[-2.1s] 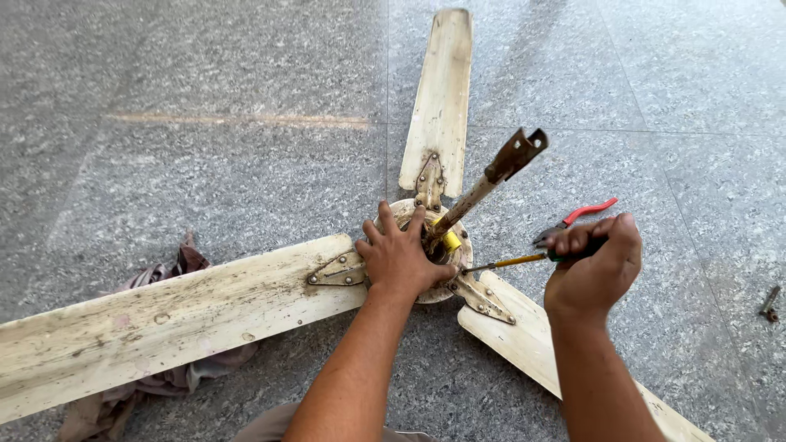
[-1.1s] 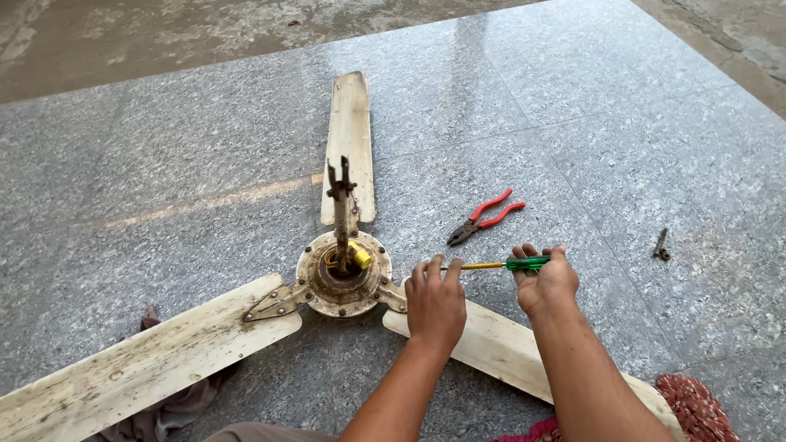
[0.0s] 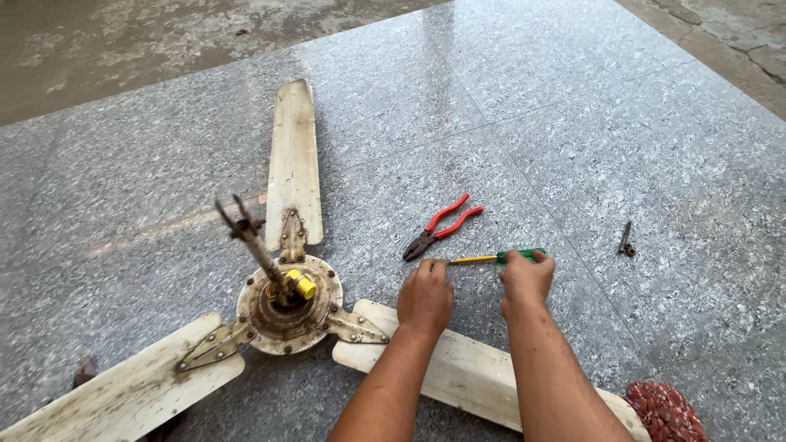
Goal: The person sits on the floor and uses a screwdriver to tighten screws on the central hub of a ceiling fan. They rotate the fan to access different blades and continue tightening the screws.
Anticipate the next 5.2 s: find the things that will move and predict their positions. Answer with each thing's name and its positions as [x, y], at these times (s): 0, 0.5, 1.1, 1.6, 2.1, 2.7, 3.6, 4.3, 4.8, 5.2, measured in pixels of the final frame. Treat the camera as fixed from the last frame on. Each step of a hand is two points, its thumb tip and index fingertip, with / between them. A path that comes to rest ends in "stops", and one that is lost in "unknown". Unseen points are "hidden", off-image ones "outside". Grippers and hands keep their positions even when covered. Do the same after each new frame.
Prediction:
cream three-blade ceiling fan: [289, 303] [289, 309] [307, 305] [298, 300] [301, 294] [291, 258] [315, 221] [292, 232] [292, 234] [292, 243]
green-handled screwdriver with yellow shaft: [488, 259] [459, 329] stops
left hand: [451, 286]/[443, 264] [398, 330]/[373, 333] [424, 341]/[408, 337] [420, 319]/[407, 317] [418, 316]/[408, 310] [386, 308]/[375, 295] [345, 290]/[328, 277] [304, 328]/[277, 296] [253, 375]/[220, 295] [241, 372]/[212, 285]
right hand: [508, 256]/[530, 253] [433, 356]/[449, 296] [449, 380]/[445, 302] [439, 354]/[442, 286] [428, 360]/[441, 298] [386, 347]/[410, 299] [356, 339]/[381, 295] [277, 367]/[300, 332] [288, 364]/[296, 318] [410, 294]/[415, 226]

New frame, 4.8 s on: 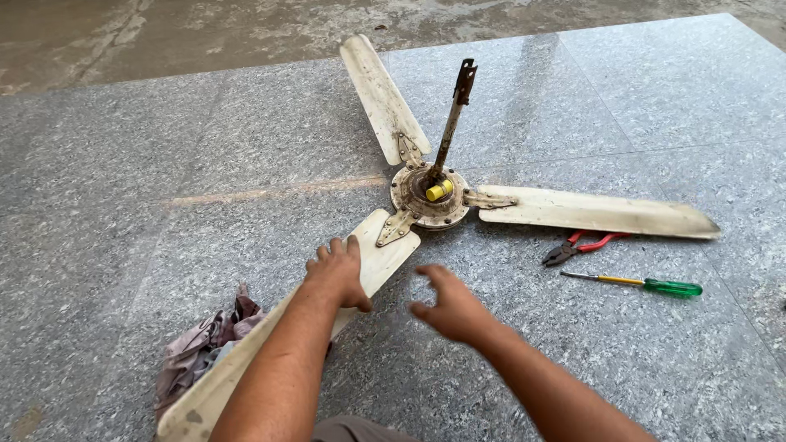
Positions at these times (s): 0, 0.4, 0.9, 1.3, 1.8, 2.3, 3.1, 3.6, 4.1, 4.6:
cream three-blade ceiling fan: [430, 194] [427, 203] [427, 205] [434, 214] [449, 246] [454, 252] [454, 255] [455, 250] [451, 236] [451, 236]
green-handled screwdriver with yellow shaft: [631, 281] [631, 281] [631, 281] [631, 281] [631, 281] [631, 281] [629, 234] [561, 207] [553, 209] [528, 190]
left hand: [367, 315]/[348, 237] [354, 310]/[343, 227] [386, 286]/[386, 216] [386, 292]/[389, 222] [395, 324]/[402, 252] [427, 322]/[412, 237] [474, 272]/[432, 223] [477, 261]/[427, 228] [484, 252]/[491, 245] [449, 244]/[461, 240]
right hand: [410, 308]/[418, 271] [524, 279]/[539, 216] [519, 275]/[523, 209] [529, 283]/[523, 222] [552, 320]/[542, 260] [544, 323]/[550, 258] [596, 251]/[586, 245] [529, 235]/[513, 233] [506, 258]/[490, 246] [545, 224]/[551, 236]

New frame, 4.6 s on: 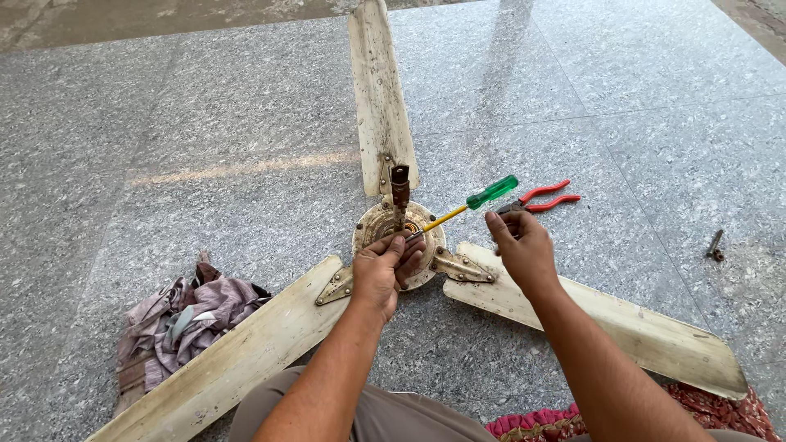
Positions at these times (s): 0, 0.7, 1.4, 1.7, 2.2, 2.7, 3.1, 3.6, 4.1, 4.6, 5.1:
green-handled screwdriver with yellow shaft: [459, 210] [490, 214] [474, 206] [466, 208] [413, 192] [400, 182] [397, 198] [374, 202] [393, 208] [415, 224] [431, 197]
left hand: [399, 236]/[410, 231] [427, 264]/[388, 210] [427, 251]/[392, 211] stops
right hand: [491, 216]/[496, 225] [516, 198]/[522, 193] [501, 199]/[519, 196] [493, 199]/[515, 197] [448, 203]/[454, 177] [457, 166]/[454, 194] [469, 189]/[458, 215] [452, 200]/[443, 211] [464, 188]/[470, 211] [500, 214]/[492, 235] [508, 173]/[503, 197]

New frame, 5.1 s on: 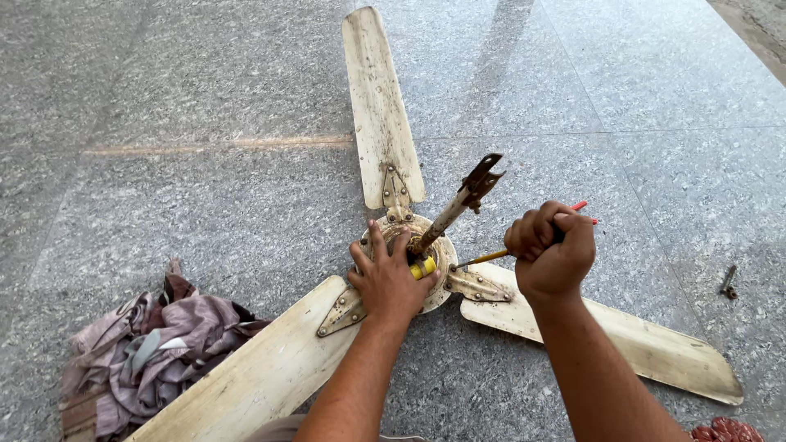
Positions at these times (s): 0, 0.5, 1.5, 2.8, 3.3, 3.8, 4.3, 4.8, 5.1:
green-handled screwdriver with yellow shaft: [502, 253] [515, 237] [506, 232] [490, 246] [498, 249] [484, 235] [516, 252] [570, 247] [576, 266]
right hand: [562, 213]/[553, 239] [554, 194]/[551, 220] [530, 200]/[534, 223] [505, 208]/[506, 240] [529, 208]/[526, 242] [514, 198]/[519, 229] [542, 218]/[530, 249] [621, 208]/[608, 211] [627, 259]/[610, 261]

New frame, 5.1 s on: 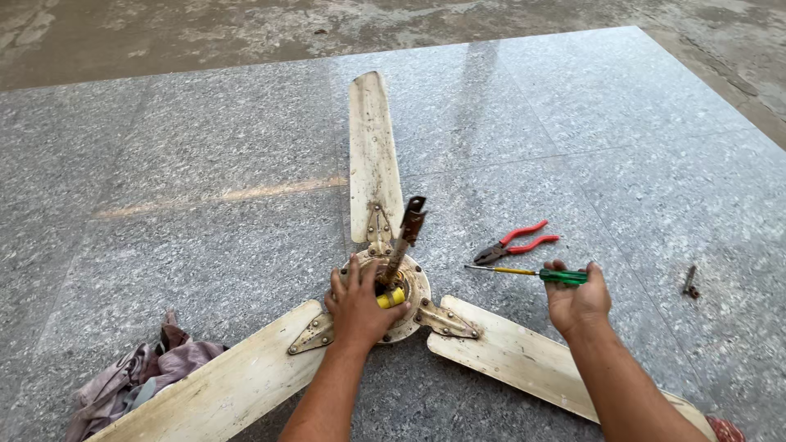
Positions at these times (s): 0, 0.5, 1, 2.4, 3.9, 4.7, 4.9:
cream three-blade ceiling fan: [387, 293] [388, 287] [388, 287] [400, 289] [382, 259] [401, 218] [403, 217]
green-handled screwdriver with yellow shaft: [528, 271] [512, 277] [518, 273] [530, 272] stops
left hand: [411, 307]/[374, 257] [420, 306]/[389, 296] [499, 309]/[495, 268] [510, 354]/[529, 308] [324, 285]/[333, 252] [435, 299]/[405, 285] [452, 305]/[432, 295]
right hand: [596, 265]/[581, 268] [559, 278]/[544, 284] [532, 285]/[538, 282] [535, 375]/[530, 291] [499, 361]/[496, 298] [462, 325]/[481, 276] [456, 318]/[480, 271]

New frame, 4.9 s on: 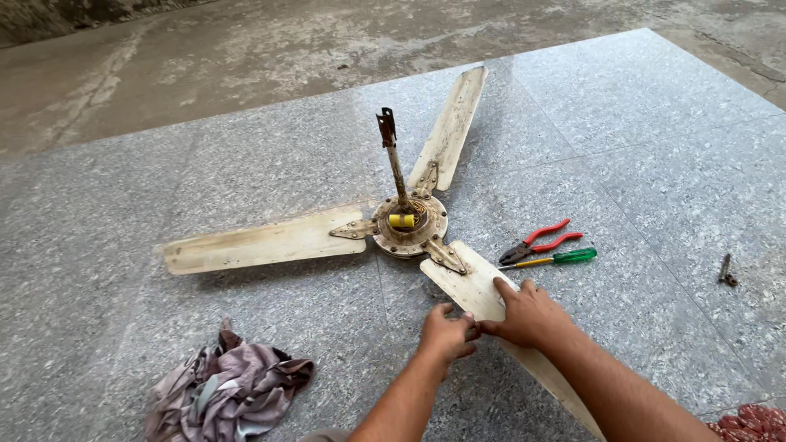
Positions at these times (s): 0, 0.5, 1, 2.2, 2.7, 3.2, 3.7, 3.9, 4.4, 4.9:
cream three-blade ceiling fan: [409, 225] [395, 220] [395, 218] [384, 236] [386, 244] [382, 245] [387, 260] [394, 277] [404, 312] [410, 323]
left hand: [470, 313]/[451, 307] [450, 294]/[445, 293] [390, 303]/[391, 301] [341, 352]/[312, 291] [304, 356]/[302, 287] [333, 319]/[337, 250] [338, 338]/[348, 267] [338, 353]/[354, 283] [338, 394]/[361, 313] [401, 383]/[373, 292]
right hand: [473, 325]/[496, 277] [455, 310]/[475, 273] [410, 326]/[434, 287] [404, 331]/[404, 294] [467, 308]/[471, 251] [470, 310]/[461, 244] [483, 326]/[464, 269] [491, 348]/[471, 286] [519, 393]/[488, 328] [520, 414]/[475, 330]

